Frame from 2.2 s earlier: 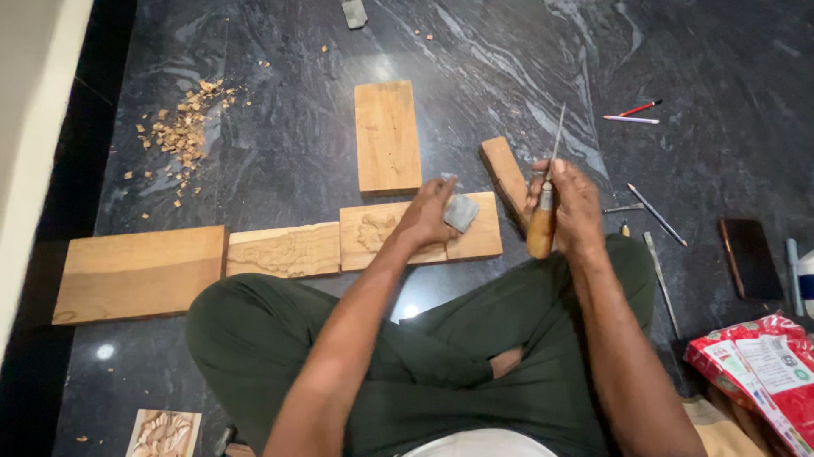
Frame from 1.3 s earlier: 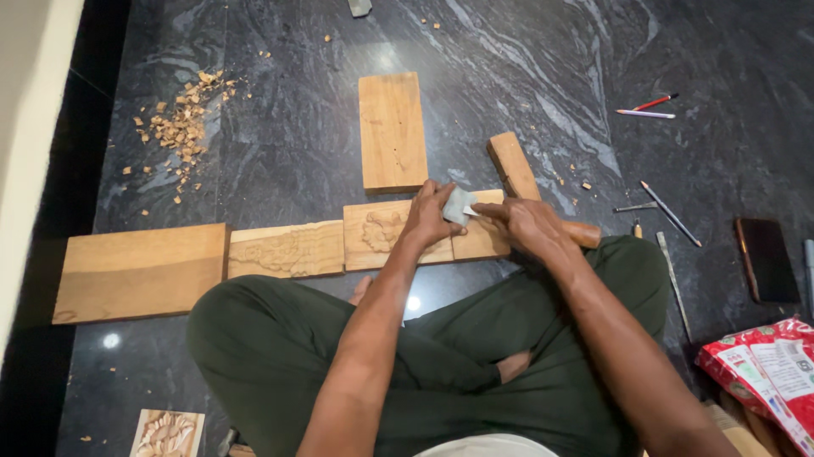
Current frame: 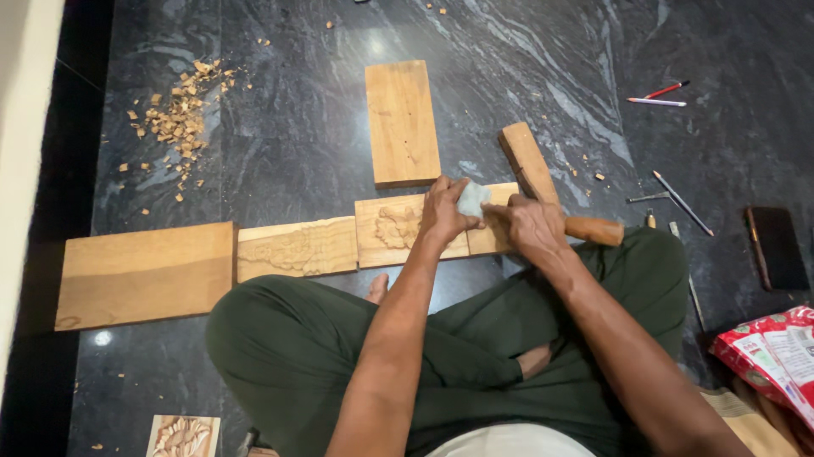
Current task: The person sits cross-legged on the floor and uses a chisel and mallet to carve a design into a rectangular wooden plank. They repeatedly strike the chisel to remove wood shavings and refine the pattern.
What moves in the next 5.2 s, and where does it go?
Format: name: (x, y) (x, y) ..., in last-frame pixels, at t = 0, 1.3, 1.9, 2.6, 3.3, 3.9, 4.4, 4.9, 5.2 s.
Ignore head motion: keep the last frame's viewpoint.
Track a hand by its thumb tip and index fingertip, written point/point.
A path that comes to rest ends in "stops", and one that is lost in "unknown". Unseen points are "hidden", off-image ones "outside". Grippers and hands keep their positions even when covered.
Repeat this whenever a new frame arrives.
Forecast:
chisel with wooden handle: (567, 225) (568, 224) (568, 217) (562, 235) (561, 231) (561, 244) (559, 211) (558, 245) (559, 240)

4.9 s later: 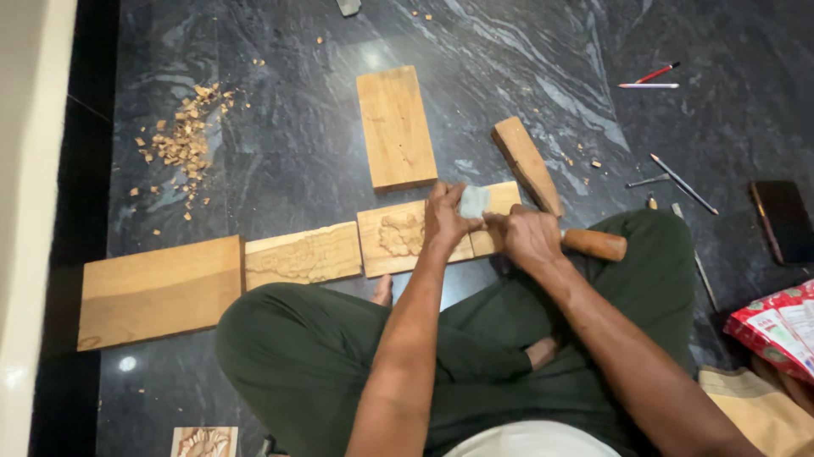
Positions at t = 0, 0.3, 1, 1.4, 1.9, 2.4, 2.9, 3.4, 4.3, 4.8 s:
chisel with wooden handle: (563, 237) (564, 232) (559, 229) (565, 214) (572, 208) (570, 227) (561, 217) (566, 241) (560, 213) (564, 222)
right hand: (495, 210)/(485, 203) (492, 213)/(483, 206) (490, 215)/(485, 208) (499, 198)/(492, 188) (505, 197)/(489, 188) (504, 221)/(489, 216) (494, 215)/(490, 215) (494, 219)/(490, 209) (493, 206)/(501, 208) (492, 214)/(487, 207)

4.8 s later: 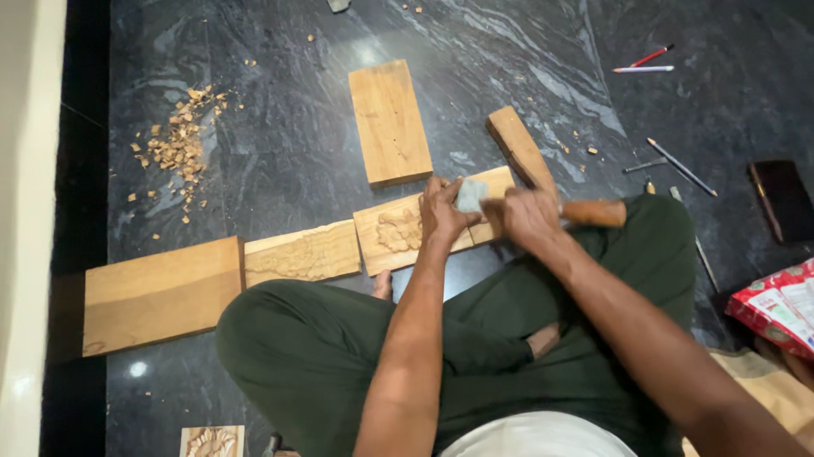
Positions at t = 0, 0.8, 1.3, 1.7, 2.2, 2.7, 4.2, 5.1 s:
chisel with wooden handle: (563, 211) (548, 197) (552, 231) (546, 214) (549, 206) (545, 214) (545, 214) (541, 192)

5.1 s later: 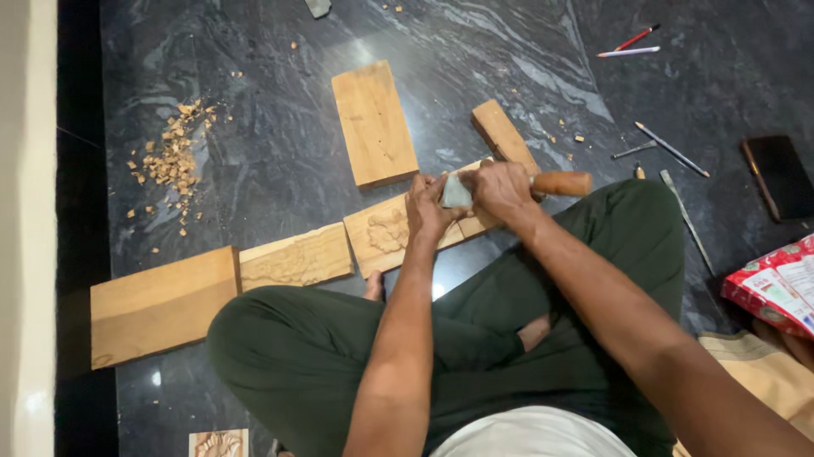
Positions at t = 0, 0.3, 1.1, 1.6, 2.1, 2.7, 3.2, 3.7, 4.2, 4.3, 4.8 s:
chisel with wooden handle: (533, 183) (534, 188) (503, 225) (503, 222) (501, 226) (500, 227) (552, 171) (548, 180) (545, 172) (552, 195) (546, 174)
left hand: (471, 215)/(448, 174) (471, 215)/(446, 175) (450, 166)/(446, 153) (498, 171)/(502, 152) (487, 168)/(495, 151) (468, 166)/(455, 132) (483, 214)/(444, 188) (480, 209)/(451, 193) stops
right hand: (471, 202)/(463, 192) (470, 196)/(466, 192) (506, 173)/(480, 181) (504, 172)/(488, 176) (496, 178)/(479, 175) (493, 182)/(475, 169) (485, 180)/(473, 172) (484, 193)/(478, 190) (486, 199)/(479, 191) (485, 202)/(478, 197) (484, 192)/(480, 189)

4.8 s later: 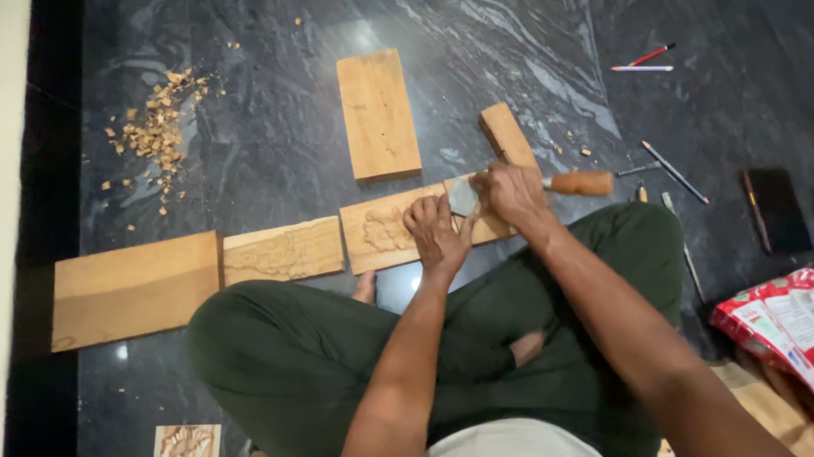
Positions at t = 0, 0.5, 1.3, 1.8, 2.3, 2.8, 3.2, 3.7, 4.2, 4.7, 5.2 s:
chisel with wooden handle: (546, 183) (548, 212) (538, 183) (549, 206) (538, 191) (542, 219) (541, 221) (535, 205) (546, 208) (505, 249) (561, 199)
right hand: (481, 195)/(478, 191) (481, 203)/(474, 195) (471, 195)/(470, 189) (477, 203)/(481, 202) (474, 213)/(474, 197) (472, 206)/(468, 199) (472, 201)/(471, 196) (472, 208)/(464, 200) (476, 178)/(469, 165) (527, 191)/(499, 191) (480, 176)/(478, 164)

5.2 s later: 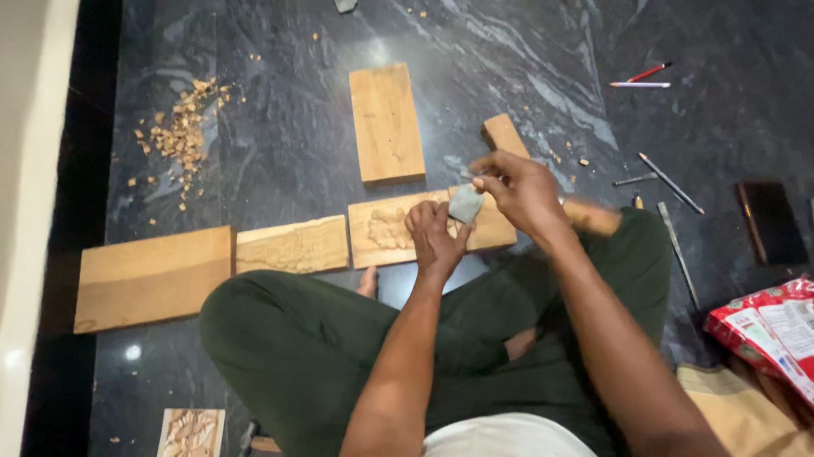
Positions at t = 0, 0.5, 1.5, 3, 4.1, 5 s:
chisel with wooden handle: (560, 207) (545, 219) (543, 217) (543, 223) (529, 199) (538, 224)
right hand: (482, 183)/(481, 172) (482, 215)/(478, 208) (476, 214)/(481, 207) (479, 209)/(483, 203) (474, 203)/(470, 199) (473, 210)/(475, 209)

